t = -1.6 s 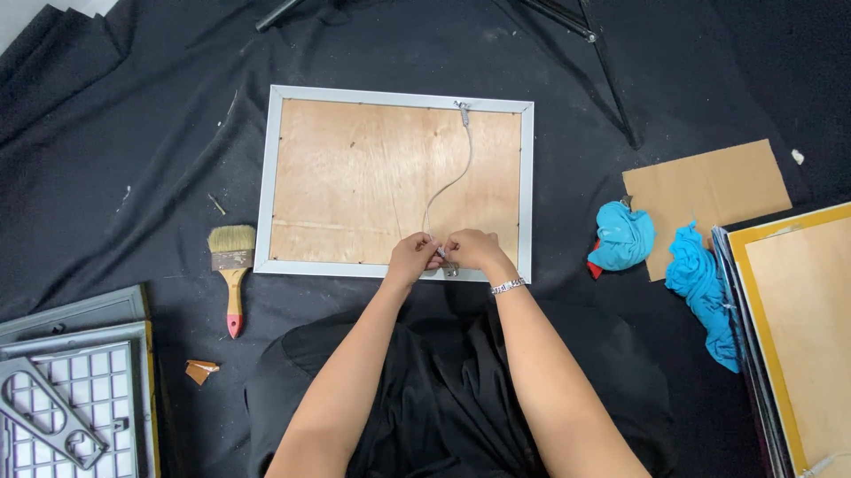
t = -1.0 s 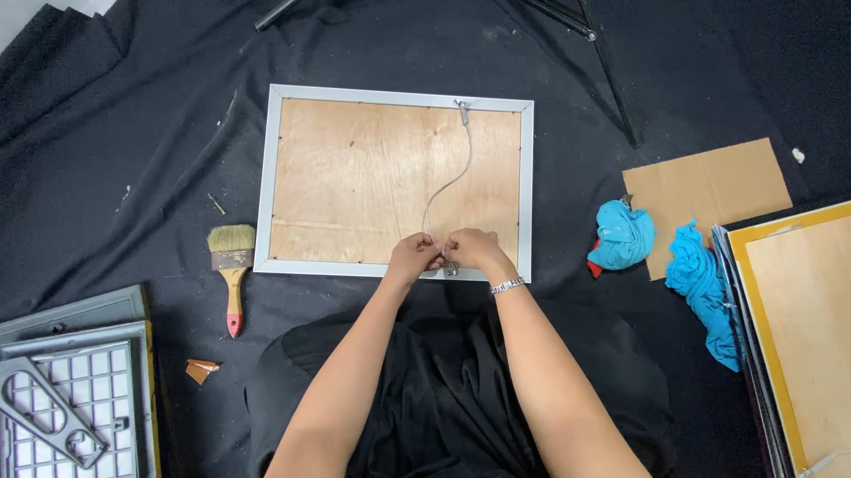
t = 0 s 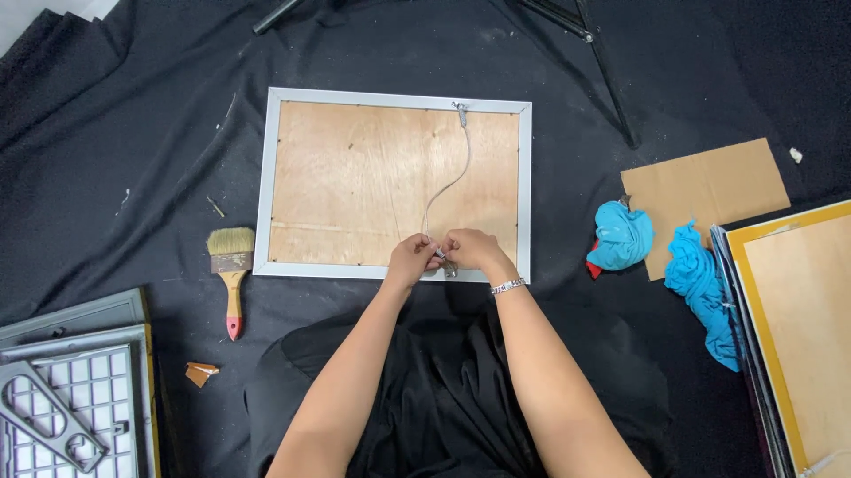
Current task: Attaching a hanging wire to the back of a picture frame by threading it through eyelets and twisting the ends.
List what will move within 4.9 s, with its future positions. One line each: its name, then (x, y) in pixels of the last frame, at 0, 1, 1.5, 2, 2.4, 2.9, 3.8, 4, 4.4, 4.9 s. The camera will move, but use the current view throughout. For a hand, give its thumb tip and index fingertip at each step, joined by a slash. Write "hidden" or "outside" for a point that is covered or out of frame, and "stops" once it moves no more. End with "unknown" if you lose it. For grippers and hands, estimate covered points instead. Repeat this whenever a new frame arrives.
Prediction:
right hand: (447, 256)/(446, 255) (448, 255)/(449, 256) (446, 258)/(450, 256) (449, 256)/(447, 258) (445, 281)/(450, 267) (445, 268)/(447, 261) (443, 266)/(455, 271) (442, 259)/(457, 268) (474, 246)/(481, 243) (452, 259)/(455, 257)

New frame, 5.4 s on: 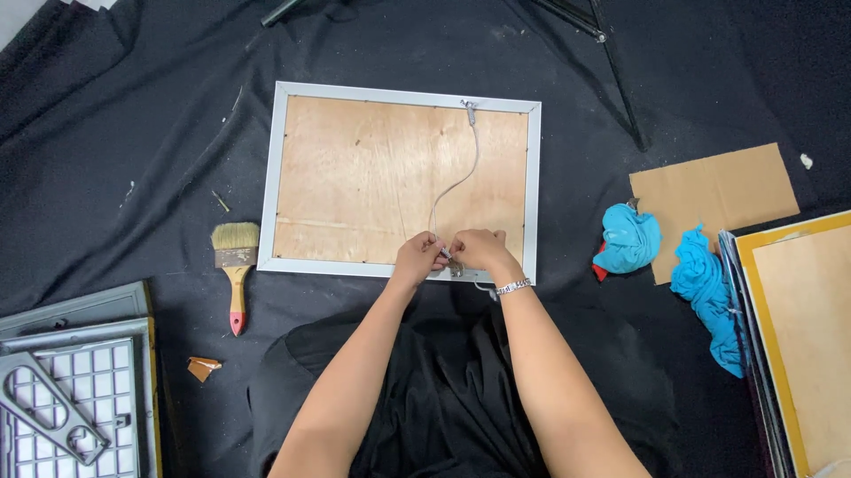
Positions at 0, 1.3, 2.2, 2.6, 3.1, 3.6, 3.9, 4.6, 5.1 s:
gray hanging wire: (449, 189) (452, 187) (450, 187) (449, 186) (450, 186) (448, 185) (433, 176) stops
white picture frame with plywood back: (402, 182) (402, 182) (402, 182) (402, 182) (402, 182) (402, 182) (390, 167) stops
left hand: (440, 242)/(440, 246) (443, 244)/(444, 247) (439, 242)/(442, 246) (439, 241)/(442, 245) (438, 241)/(441, 245) (439, 239)/(440, 244) (422, 230)/(429, 235) stops
right hand: (452, 257)/(455, 256) (449, 273)/(454, 263) (450, 265)/(457, 260) (445, 257)/(458, 265) (443, 257)/(462, 263) (439, 244)/(460, 262) (447, 245)/(458, 256) (444, 245)/(443, 243) (445, 249)/(444, 247)

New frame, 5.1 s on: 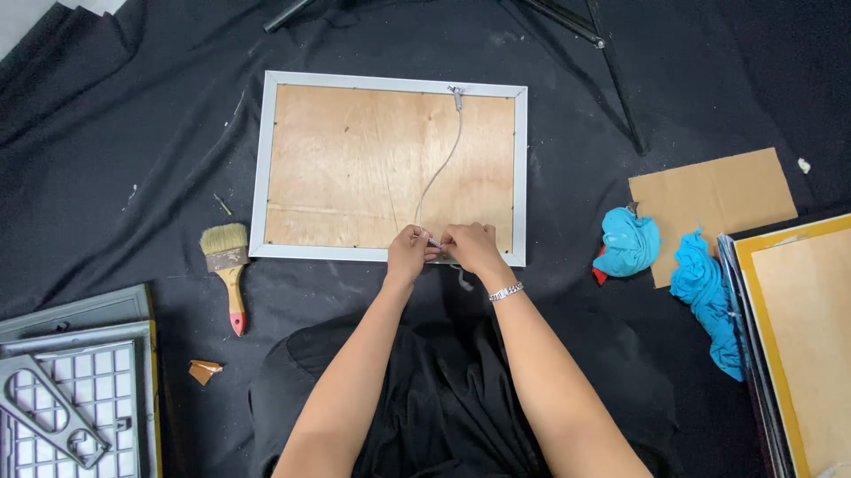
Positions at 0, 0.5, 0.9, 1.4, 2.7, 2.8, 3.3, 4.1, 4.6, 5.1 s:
right hand: (444, 249)/(444, 247) (444, 243)/(444, 244) (439, 246)/(438, 248) (445, 251)/(442, 253) (450, 247)/(462, 260) (461, 244)/(467, 257) (448, 251)/(445, 248) stops

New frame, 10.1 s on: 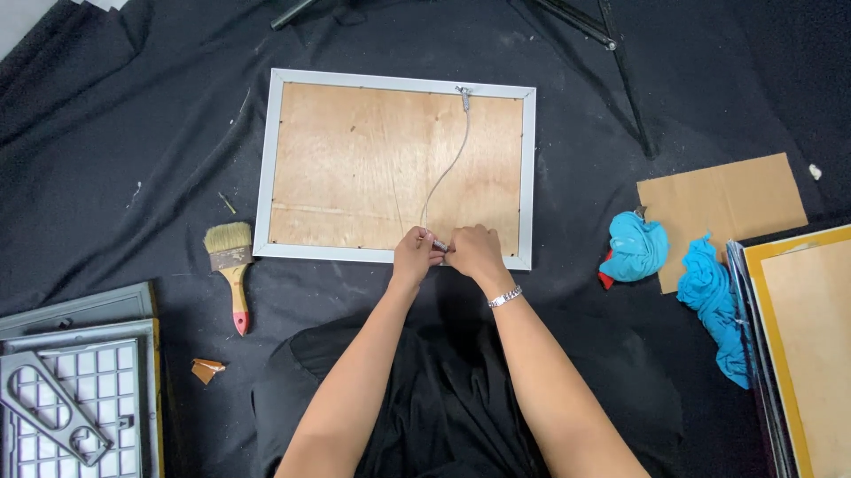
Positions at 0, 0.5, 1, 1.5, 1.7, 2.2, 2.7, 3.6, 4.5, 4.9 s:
right hand: (448, 253)/(454, 253) (472, 246)/(476, 247) (449, 255)/(450, 249) (447, 253)/(448, 251) (447, 253)/(447, 251) (444, 250)/(444, 245) (450, 247)/(450, 244) (453, 242)/(450, 240) (453, 245)/(451, 247) (446, 258)/(452, 247)

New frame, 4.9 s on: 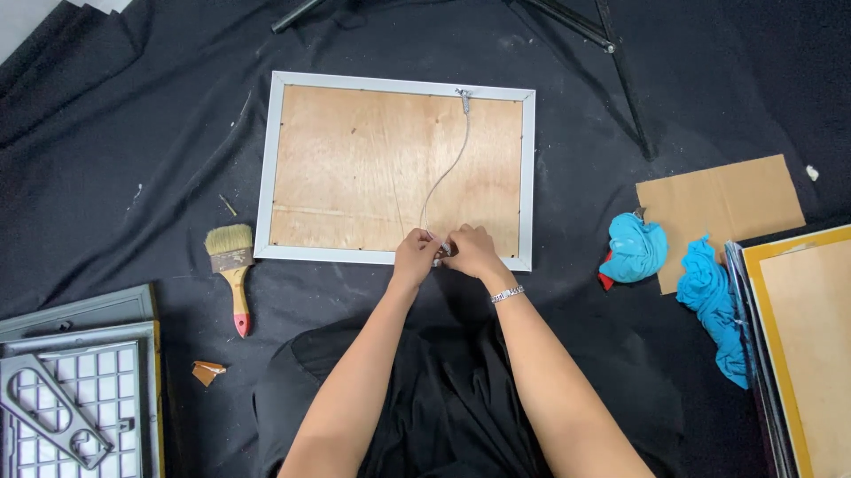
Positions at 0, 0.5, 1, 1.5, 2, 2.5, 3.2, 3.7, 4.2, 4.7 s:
right hand: (445, 263)/(451, 251) (448, 253)/(455, 250) (462, 250)/(471, 261) (449, 262)/(453, 255) (453, 248)/(451, 247) (452, 247)/(450, 246) (443, 269)/(451, 258) (453, 253)/(452, 249) (453, 249)/(453, 249) (455, 244)/(459, 253)

